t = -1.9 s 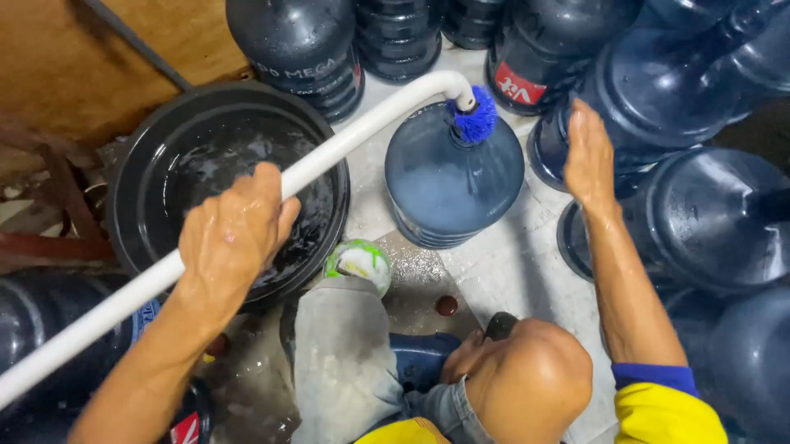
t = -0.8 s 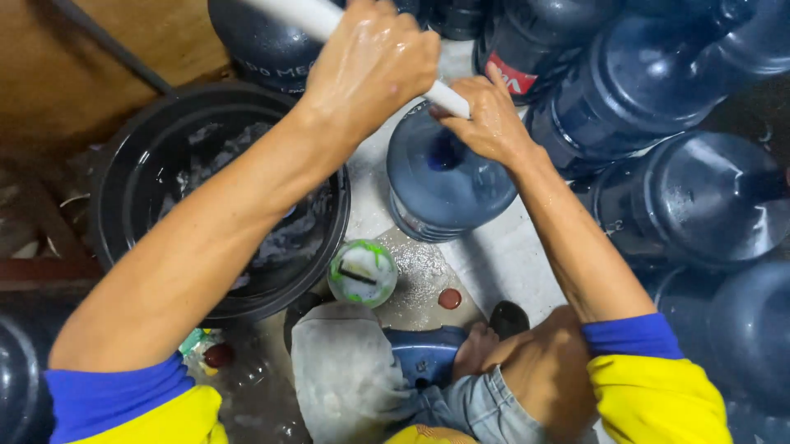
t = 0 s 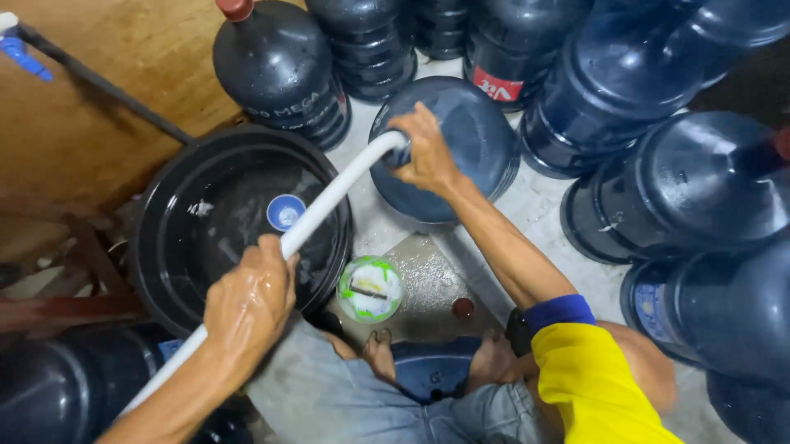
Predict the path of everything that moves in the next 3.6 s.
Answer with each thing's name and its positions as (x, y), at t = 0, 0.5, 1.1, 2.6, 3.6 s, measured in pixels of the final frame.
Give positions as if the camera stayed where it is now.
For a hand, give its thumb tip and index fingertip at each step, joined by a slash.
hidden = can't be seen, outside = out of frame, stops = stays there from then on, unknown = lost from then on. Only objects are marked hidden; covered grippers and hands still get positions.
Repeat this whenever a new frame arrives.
long white-handled brush with blue bristles: (296, 237) (373, 305) (388, 311) (394, 328) (399, 326)
translucent blue water jug with red label: (447, 150) (445, 173) (431, 166) (431, 166) (423, 173)
left hand: (295, 262)/(271, 261) (377, 327)/(372, 339) (391, 321)/(378, 320) (407, 297)/(402, 313) (410, 293)/(399, 307)
right hand: (391, 166)/(389, 127) (432, 229)/(386, 224) (386, 246)/(405, 251) (404, 250)/(400, 257) (397, 254)/(393, 256)

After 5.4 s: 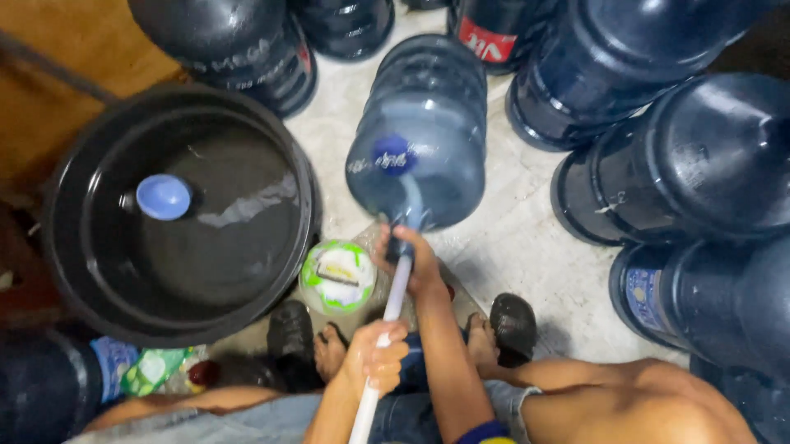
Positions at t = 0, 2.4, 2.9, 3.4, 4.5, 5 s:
long white-handled brush with blue bristles: (389, 321) (367, 354) (375, 329) (375, 330) (386, 287) (389, 285)
translucent blue water jug with red label: (418, 133) (427, 143) (422, 139) (420, 136) (424, 147) (425, 149)
left hand: (399, 331)/(387, 345) (375, 376)/(363, 353) (392, 339)/(378, 334) (380, 336)/(376, 317) (390, 303)/(374, 296) (388, 284)/(390, 291)
right hand: (397, 236)/(386, 240) (378, 248)/(377, 252) (375, 240)/(376, 246) (380, 246)/(381, 249) (386, 263)/(379, 255) (386, 265)/(380, 261)

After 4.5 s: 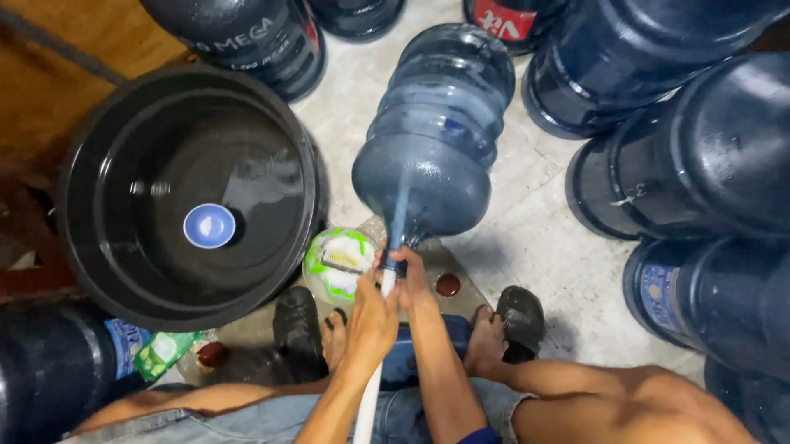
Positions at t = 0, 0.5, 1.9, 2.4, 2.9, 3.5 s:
long white-handled brush with blue bristles: (390, 277) (393, 276) (408, 262) (397, 267) stops
translucent blue water jug with red label: (433, 133) (434, 136) (445, 126) (451, 123) (436, 123) (433, 132)
left hand: (393, 294)/(378, 286) (392, 274)/(394, 282) (396, 304)/(392, 320) (392, 313)/(372, 317) (386, 315)/(369, 315) (395, 298)/(396, 292)
right hand: (391, 253)/(384, 245) (391, 255)/(386, 250) (409, 227)/(400, 225) (396, 225)/(393, 229) (397, 237)/(385, 225) (399, 244)/(386, 234)

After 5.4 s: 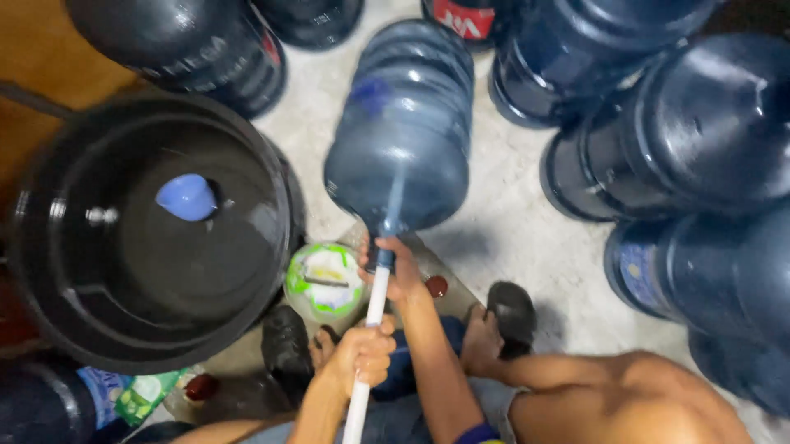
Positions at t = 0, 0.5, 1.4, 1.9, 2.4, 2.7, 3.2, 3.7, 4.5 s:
long white-handled brush with blue bristles: (380, 284) (377, 274) (372, 297) (367, 304) (375, 275) (384, 291) (376, 292) (378, 306) (369, 299)
translucent blue water jug with red label: (402, 130) (406, 117) (402, 123) (403, 124) (406, 113) (408, 124) (397, 143) (406, 150) (392, 148)
left hand: (384, 349)/(384, 335) (378, 356)/(361, 340) (367, 408)/(360, 389) (342, 400)/(338, 395) (367, 373)/(356, 350) (389, 331)/(392, 339) (383, 323)/(376, 320) (390, 334)/(382, 335) (382, 334)/(362, 307)
right hand: (378, 246)/(366, 242) (382, 235)/(369, 230) (374, 233)/(364, 229) (376, 229)/(365, 226) (376, 229)/(367, 227) (379, 237)/(369, 234) (361, 248)/(365, 256) (369, 255)/(369, 261) (361, 267)/(362, 272)

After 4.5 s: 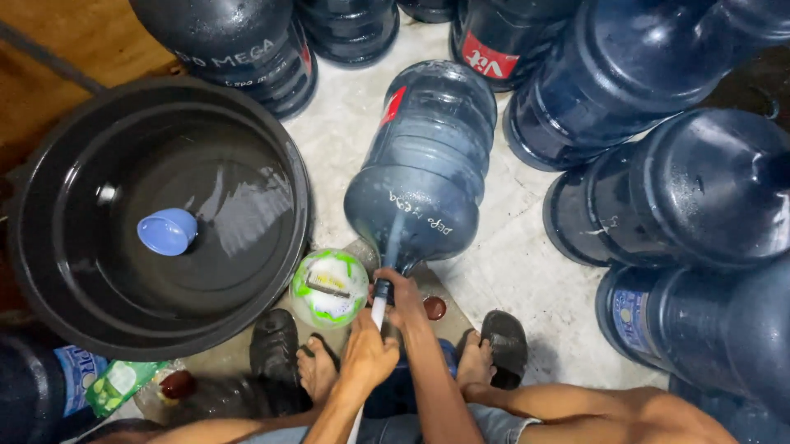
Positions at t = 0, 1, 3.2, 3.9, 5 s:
long white-handled brush with blue bristles: (379, 306) (395, 302) (385, 293) (399, 280) (394, 278)
translucent blue water jug with red label: (422, 164) (450, 153) (438, 146) (457, 140) (450, 147)
left hand: (387, 342)/(370, 313) (386, 327)/(381, 346) (392, 317)/(381, 303) (396, 315)/(389, 326) (387, 328)/(377, 318)
right hand: (376, 273)/(376, 278) (398, 253)/(397, 257) (387, 251)/(386, 255) (404, 245)/(401, 248) (392, 243)/(390, 247)

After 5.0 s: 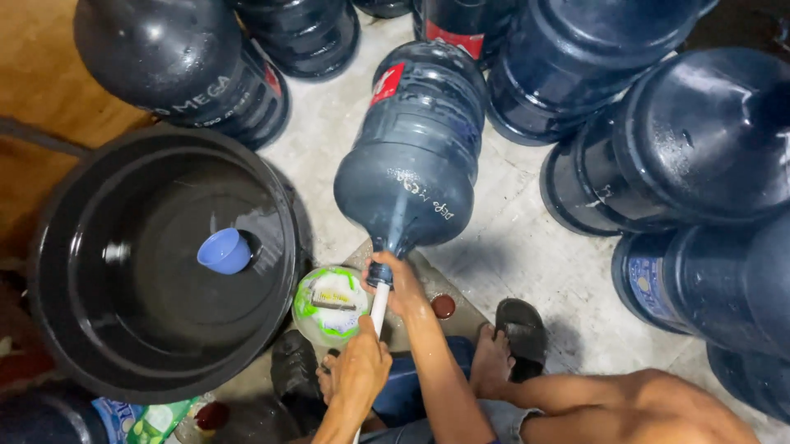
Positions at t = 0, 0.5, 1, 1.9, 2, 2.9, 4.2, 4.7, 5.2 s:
long white-handled brush with blue bristles: (381, 290) (378, 290) (384, 290) (376, 286) (362, 305) (362, 308) (370, 311) (384, 329) (364, 341)
translucent blue water jug with red label: (412, 148) (407, 150) (411, 148) (385, 147) (386, 163) (394, 160) (403, 157) (414, 150) (407, 156)
left hand: (381, 341)/(371, 332) (382, 315)/(381, 320) (385, 323)/(388, 334) (365, 340)/(381, 322) (369, 356)/(363, 329) (367, 347)/(349, 313) (362, 391)/(344, 338) (372, 346)/(381, 378) (372, 359)/(349, 363)
right hand: (372, 255)/(370, 260) (371, 264)/(369, 268) (380, 256)/(376, 258) (375, 260)/(358, 254) (360, 274)/(353, 273) (350, 278)/(355, 279) (361, 269)/(357, 274) (378, 266)/(374, 270) (370, 269)/(365, 276)

